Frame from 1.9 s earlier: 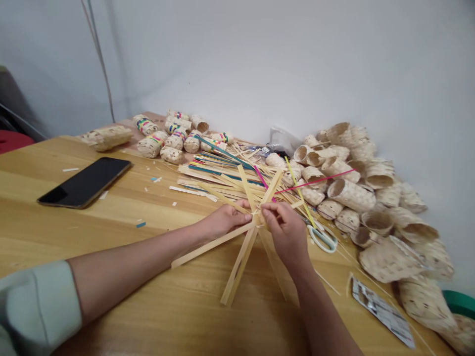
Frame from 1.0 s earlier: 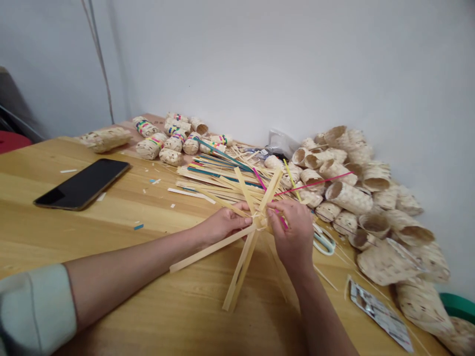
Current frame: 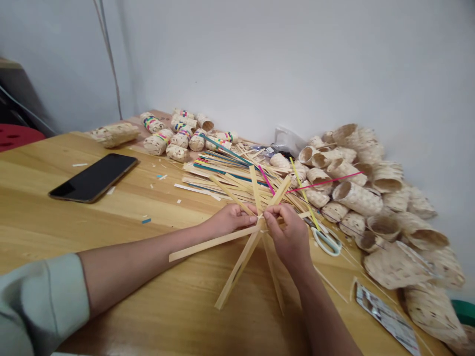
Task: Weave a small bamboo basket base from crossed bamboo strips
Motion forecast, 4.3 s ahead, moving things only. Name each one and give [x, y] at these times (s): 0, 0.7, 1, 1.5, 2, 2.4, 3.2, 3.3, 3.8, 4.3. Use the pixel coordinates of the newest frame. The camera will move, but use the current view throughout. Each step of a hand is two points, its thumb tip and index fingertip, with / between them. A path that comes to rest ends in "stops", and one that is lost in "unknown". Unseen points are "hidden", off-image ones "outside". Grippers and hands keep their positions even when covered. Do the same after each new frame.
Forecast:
star-shaped woven bamboo basket base: [261, 222] [261, 224] [260, 225] [258, 227] [263, 225] [262, 226] [262, 224] [261, 225] [262, 235] [265, 244]
left hand: [265, 221]/[261, 219] [265, 224]/[263, 221] [263, 226]/[264, 224] [262, 224]/[258, 223] [266, 214]/[255, 215] [266, 219]/[264, 214] [261, 214]/[252, 212] [262, 215]/[252, 214] [263, 224]/[254, 222] [265, 232]/[256, 230]
right hand: [268, 212]/[266, 216] [267, 214]/[268, 217] [267, 214]/[267, 218] [260, 214]/[261, 219] [267, 210]/[268, 217] [267, 212]/[263, 217] [285, 206]/[282, 200] [283, 207]/[281, 200] [286, 205]/[283, 198] [264, 214]/[265, 221]

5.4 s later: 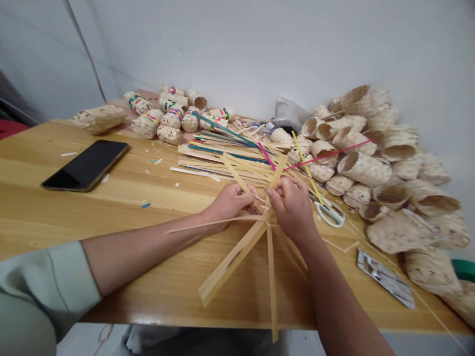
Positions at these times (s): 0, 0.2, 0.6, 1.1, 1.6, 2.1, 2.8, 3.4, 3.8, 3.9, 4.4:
star-shaped woven bamboo basket base: [269, 217] [271, 216] [272, 216] [271, 208] [274, 199] [272, 200] [265, 199] [273, 194] [276, 194] [275, 194] [268, 192]
left hand: [263, 201]/[258, 201] [266, 201]/[258, 200] [267, 194]/[263, 201] [264, 198]/[265, 200] [261, 190]/[269, 189] [259, 188]/[265, 191] [257, 194]/[257, 193] [256, 191]/[260, 193] [255, 191]/[256, 196] [256, 191]/[258, 197] [268, 197]/[261, 200]
right hand: [268, 188]/[274, 197] [269, 187]/[274, 195] [269, 187]/[269, 189] [302, 177]/[298, 174] [287, 187]/[288, 187] [285, 188]/[283, 189] [276, 193]/[273, 193] [285, 186]/[280, 187] [288, 186]/[283, 187] [285, 187]/[281, 189] [274, 195]/[274, 189]

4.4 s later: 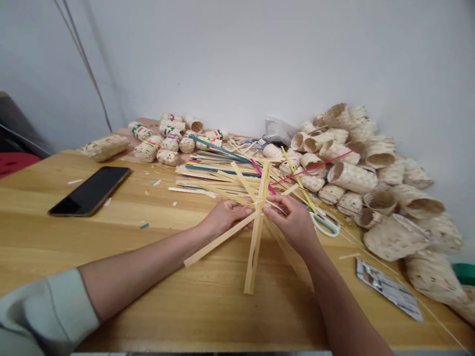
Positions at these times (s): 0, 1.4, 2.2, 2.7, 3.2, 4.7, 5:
star-shaped woven bamboo basket base: [260, 206] [258, 206] [255, 210] [254, 211] [255, 214] [241, 184] [241, 184]
left hand: [260, 211]/[254, 214] [252, 207]/[251, 211] [252, 208]/[246, 217] [253, 211]/[246, 216] [258, 216]/[250, 226] [242, 187]/[237, 199] [243, 186]/[238, 202]
right hand: [266, 208]/[266, 202] [260, 212]/[260, 202] [260, 214]/[257, 203] [260, 215]/[256, 206] [259, 217]/[255, 207] [255, 217]/[256, 219] [263, 213]/[257, 215]

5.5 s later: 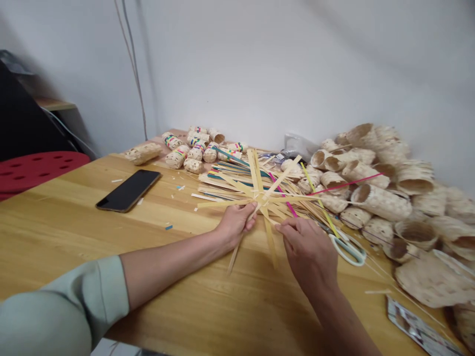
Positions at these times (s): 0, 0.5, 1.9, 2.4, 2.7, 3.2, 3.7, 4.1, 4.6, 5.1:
star-shaped woven bamboo basket base: [261, 199] [273, 208] [277, 218] [269, 210] [271, 211] [275, 218] [279, 219] [283, 222] [270, 226] [270, 229]
left hand: [259, 202]/[255, 214] [273, 212]/[265, 226] unknown
right hand: [282, 229]/[276, 232] [290, 221]/[282, 222] [284, 223]/[277, 230] [274, 228]/[275, 235] [279, 225]/[279, 230] [278, 226]/[272, 225] [279, 227]/[277, 232] [284, 227]/[281, 233] [273, 231]/[273, 241] [275, 234]/[275, 243]

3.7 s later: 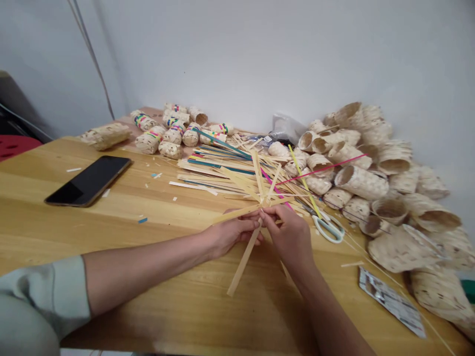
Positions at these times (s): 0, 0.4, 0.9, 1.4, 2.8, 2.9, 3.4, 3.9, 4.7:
star-shaped woven bamboo basket base: [264, 205] [268, 207] [255, 212] [255, 215] [261, 212] [265, 213] [268, 226] [268, 229] [268, 220]
left hand: [267, 224]/[270, 219] [267, 222]/[270, 220] [256, 204]/[263, 221] [260, 209]/[265, 224] [267, 220]/[266, 222] [268, 223]/[268, 225] [269, 237]/[272, 243] [267, 238]/[270, 240] [271, 232]/[269, 237]
right hand: [264, 213]/[262, 217] [269, 212]/[266, 218] [258, 217]/[258, 227] [260, 220]/[260, 229] [269, 216]/[266, 220] [279, 209]/[273, 207] [271, 217]/[256, 216] [289, 212]/[275, 207] [283, 208]/[279, 210]

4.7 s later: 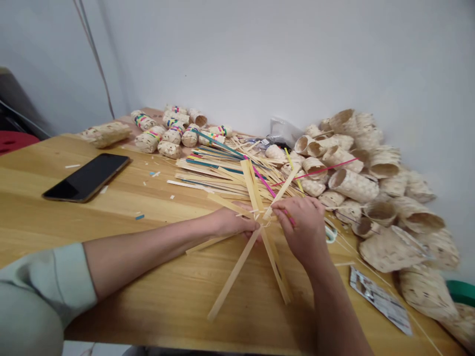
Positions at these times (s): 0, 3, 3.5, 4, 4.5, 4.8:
star-shaped woven bamboo basket base: [262, 219] [262, 209] [260, 207] [264, 206] [260, 202] [264, 204]
right hand: [276, 208]/[273, 209] [276, 222]/[281, 234] [281, 220]/[276, 226] [285, 239]/[281, 242] [283, 248]/[283, 255] [285, 255]/[279, 254]

